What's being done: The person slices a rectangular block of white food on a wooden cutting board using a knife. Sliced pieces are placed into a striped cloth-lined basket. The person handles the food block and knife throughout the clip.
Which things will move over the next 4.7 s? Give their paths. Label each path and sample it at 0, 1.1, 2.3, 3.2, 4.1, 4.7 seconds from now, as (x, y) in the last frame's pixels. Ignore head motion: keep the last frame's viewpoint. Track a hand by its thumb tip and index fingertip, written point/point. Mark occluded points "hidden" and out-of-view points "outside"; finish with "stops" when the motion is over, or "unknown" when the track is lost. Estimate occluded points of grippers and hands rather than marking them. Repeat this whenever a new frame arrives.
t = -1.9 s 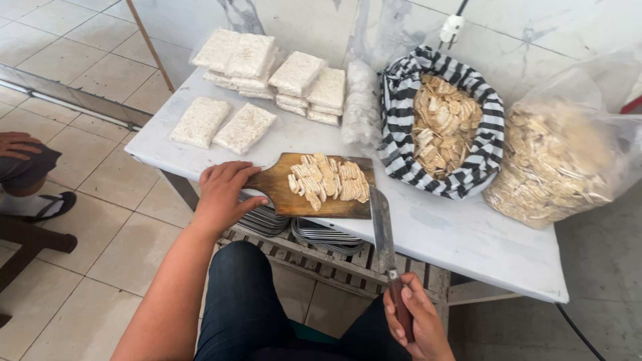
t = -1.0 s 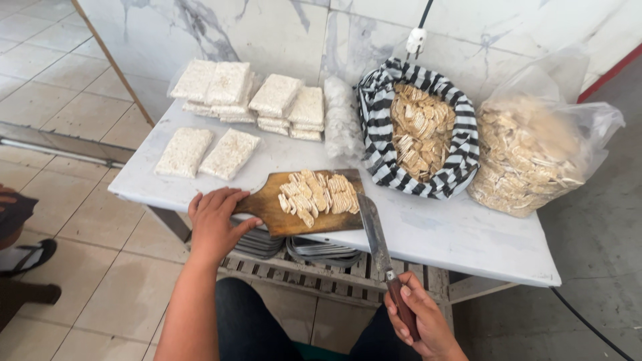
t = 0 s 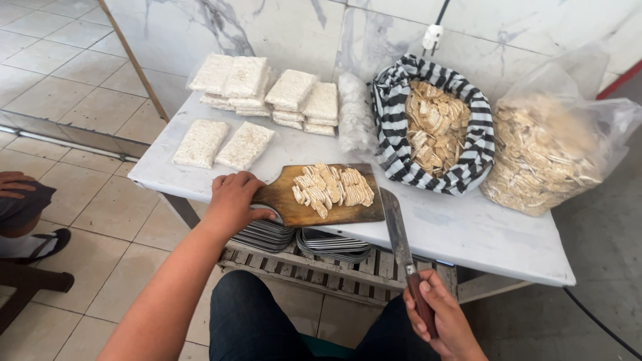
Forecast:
knife with wooden handle: (404, 256) (474, 245) (442, 134) (442, 136) (399, 184) (380, 179)
wooden cutting board: (323, 196) (362, 167) (406, 123) (335, 173) (333, 195) (326, 186)
small pile of tempeh slices: (332, 189) (363, 153) (445, 119) hidden hidden hidden
left hand: (273, 218)/(263, 186) (300, 189)/(276, 163) (375, 134)/(360, 103) (278, 185)/(265, 159) (278, 203)/(276, 180) (298, 186)/(289, 159)
right hand: (426, 283)/(416, 283) (493, 279)/(482, 277) (461, 153)/(457, 151) (454, 149)/(451, 150) (407, 222)/(409, 209) (389, 213)/(394, 201)

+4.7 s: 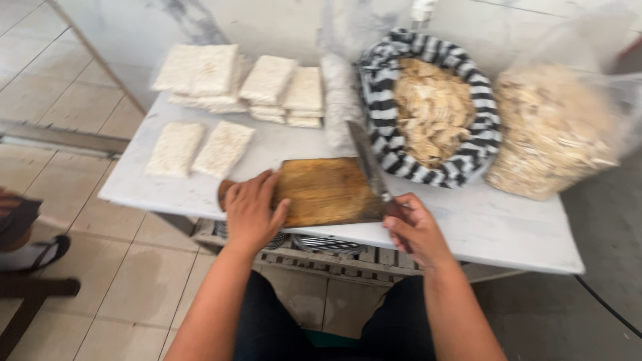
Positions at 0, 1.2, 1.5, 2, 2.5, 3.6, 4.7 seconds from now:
knife with wooden handle: (377, 183) (497, 203) (495, 202) (493, 201) (493, 202) (555, 61) (548, 116)
striped cloth-lined basket: (431, 110) (431, 110) (431, 110) (431, 110) (431, 110) (436, 101) (437, 125)
left hand: (287, 200)/(275, 171) (444, 150)/(457, 121) (438, 147)/(451, 126) (452, 92)/(439, 88) (415, 102)/(423, 83) (378, 64)/(370, 49) (426, 164)/(440, 154)
right hand: (388, 220)/(394, 205) (476, 241)/(486, 228) (475, 240)/(484, 224) (475, 237)/(485, 224) (474, 240)/(481, 223) (500, 129)/(523, 106) (496, 173)/(519, 160)

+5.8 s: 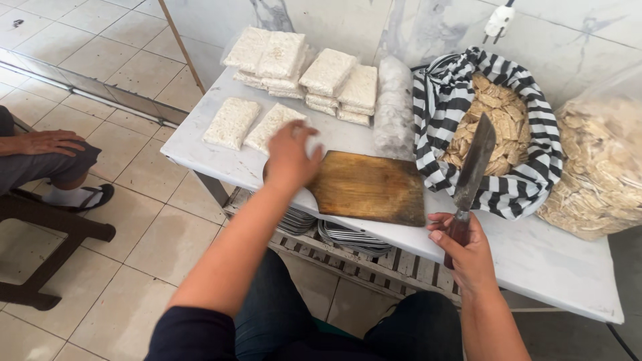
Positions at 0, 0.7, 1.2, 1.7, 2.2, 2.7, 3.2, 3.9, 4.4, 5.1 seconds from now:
knife with wooden handle: (466, 191) (456, 188) (448, 190) (442, 223) (456, 239) (447, 245) (447, 249) (429, 244) (404, 242) (374, 236)
plastic-wrapped white tempeh block: (328, 70) (328, 70) (328, 70) (328, 70) (343, 68) (331, 72) (335, 68) (338, 109) (353, 188) (352, 196)
left hand: (320, 147)/(314, 132) (284, 128)/(270, 115) (289, 117)/(274, 106) (357, 82)/(336, 64) (343, 83)/(335, 70) (348, 111)/(367, 96) (327, 99)/(341, 57) (327, 127)/(316, 106) (338, 190)/(338, 175) (350, 224)/(335, 184)
right hand: (435, 234)/(444, 221) (433, 234)/(441, 222) (431, 234)/(439, 223) (438, 269)/(435, 250) (446, 282)/(441, 257) (438, 291)/(433, 254) (441, 286)/(437, 254) (447, 278)/(424, 265) (397, 287)/(401, 241) (382, 265)/(391, 222)

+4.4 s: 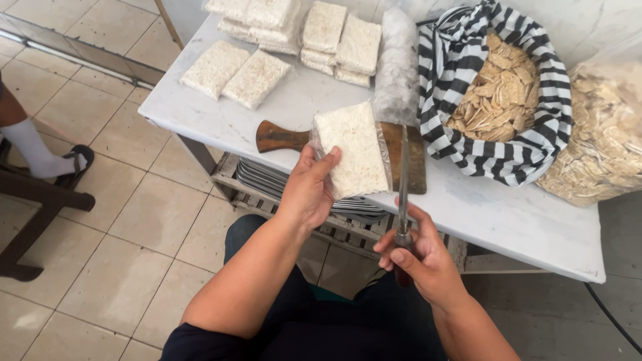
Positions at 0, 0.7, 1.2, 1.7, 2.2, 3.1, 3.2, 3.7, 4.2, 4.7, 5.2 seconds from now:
knife with wooden handle: (403, 206) (372, 200) (375, 198) (367, 206) (389, 205) (412, 180) (410, 178) (399, 174) (402, 197) (358, 202) (358, 200)
plastic-wrapped white tempeh block: (352, 149) (351, 158) (352, 161) (334, 165) (331, 164) (364, 179) (362, 177) (350, 176) (340, 167) (347, 150) (341, 148)
left hand: (336, 152)/(334, 137) (349, 188)/(331, 146) (340, 188)/(317, 139) (325, 167)/(286, 134) (312, 166)/(292, 137) (315, 171)/(312, 143) (330, 184)/(322, 148) (342, 169)/(322, 139) (326, 153)/(318, 141) (320, 132)/(313, 108) (313, 129)/(305, 108)
right hand: (397, 250)/(399, 204) (381, 228)/(389, 186) (382, 227)/(391, 184) (377, 234)/(381, 190) (396, 227)/(387, 198) (377, 208)/(383, 200) (374, 207)/(380, 198) (366, 207)/(370, 195) (414, 211)/(395, 192) (373, 228)/(373, 191) (368, 228)/(368, 190)

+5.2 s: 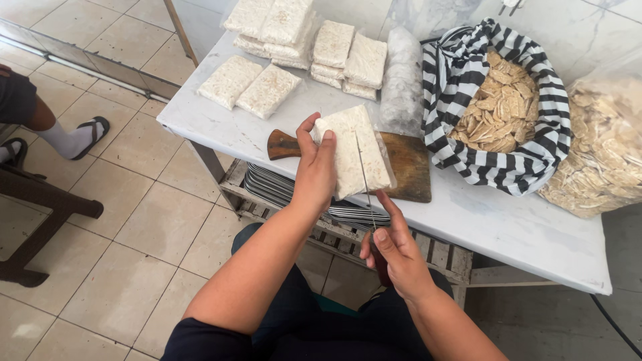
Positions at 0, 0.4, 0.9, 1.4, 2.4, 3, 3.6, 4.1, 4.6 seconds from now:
knife with wooden handle: (369, 203) (370, 201) (369, 202) (368, 203) (371, 198) (376, 199) (381, 203) (383, 208) (385, 220)
plastic-wrapped white tempeh block: (354, 151) (354, 151) (356, 151) (355, 151) (358, 149) (366, 153) (377, 151) (375, 148) (372, 153)
left hand: (328, 134)/(320, 115) (330, 134)/(321, 114) (331, 134)/(322, 114) (331, 132)/(324, 113) (334, 134)/(321, 112) (349, 134)/(333, 116) (367, 135)/(346, 115) (362, 131)/(346, 120) (363, 138)/(342, 120)
right hand: (379, 228)/(378, 194) (380, 228)/(377, 195) (379, 229)/(376, 196) (379, 229)/(376, 195) (380, 224)/(379, 193) (386, 226)/(385, 193) (390, 227)/(394, 193) (393, 233)/(397, 198) (395, 242)/(398, 206)

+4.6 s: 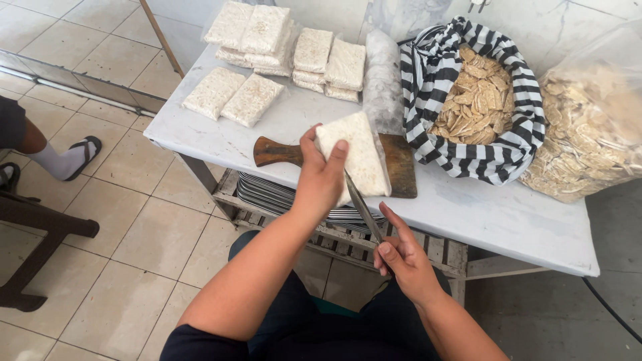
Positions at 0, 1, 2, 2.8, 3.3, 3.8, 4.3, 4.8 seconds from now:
knife with wooden handle: (371, 223) (356, 195) (345, 202) (359, 220) (357, 208) stops
plastic-wrapped white tempeh block: (353, 157) (356, 167) (347, 172) (339, 165) (351, 182) (353, 182) (351, 184) (355, 191)
left hand: (342, 144)/(321, 127) (342, 156)/(326, 139) (311, 148)/(315, 136) (310, 143)/(307, 134) (331, 160)/(322, 150) (333, 162)/(325, 153) (319, 157)/(326, 159) (329, 163)/(334, 163)
right hand: (382, 244)/(383, 208) (370, 219)/(364, 194) (368, 233)/(365, 192) (371, 241)/(369, 207) (368, 230)/(361, 209) (372, 228)/(362, 212) (372, 237)/(365, 221) (372, 229)/(363, 218)

